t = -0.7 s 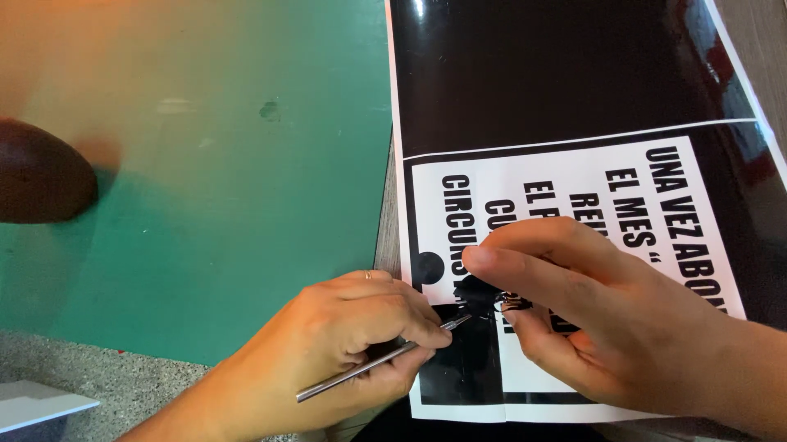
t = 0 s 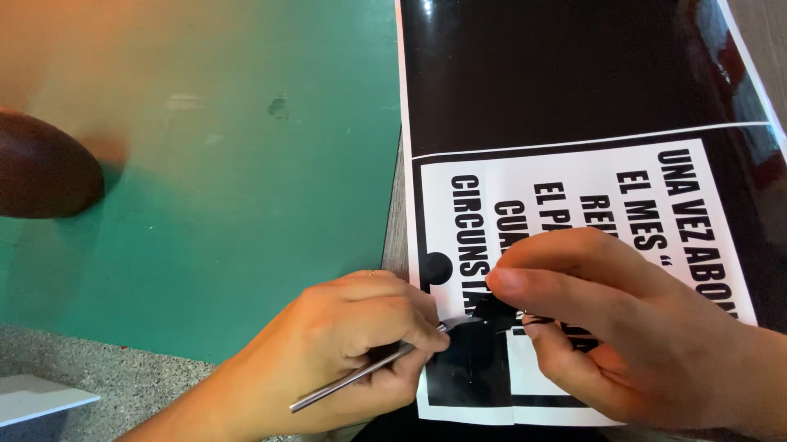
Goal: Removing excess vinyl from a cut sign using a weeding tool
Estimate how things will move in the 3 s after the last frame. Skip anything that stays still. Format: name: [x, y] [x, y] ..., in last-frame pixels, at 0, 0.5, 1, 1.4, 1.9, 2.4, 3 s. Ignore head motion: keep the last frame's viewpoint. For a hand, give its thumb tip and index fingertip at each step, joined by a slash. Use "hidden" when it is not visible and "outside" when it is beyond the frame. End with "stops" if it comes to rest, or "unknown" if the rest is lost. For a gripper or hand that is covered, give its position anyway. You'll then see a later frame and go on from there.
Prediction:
metal weeding tool: [379, 365] [389, 387] [385, 345] [392, 342] [391, 338] [391, 339] [392, 346]
crumpled black vinyl scrap: [504, 312] [509, 312] [509, 293] [510, 285] [508, 289] [507, 287] [505, 311]
left hand: [432, 342]/[437, 347] [428, 354]/[448, 371] [432, 346]/[443, 349] [437, 345]/[447, 343] [435, 339]/[449, 340] [436, 341]/[450, 342] [440, 343]/[452, 348]
right hand: [537, 320]/[511, 284] [536, 320]/[495, 272] [528, 315]/[501, 247] [530, 314]/[503, 231] [526, 318]/[500, 241] [529, 315]/[496, 242] [526, 328]/[505, 280]

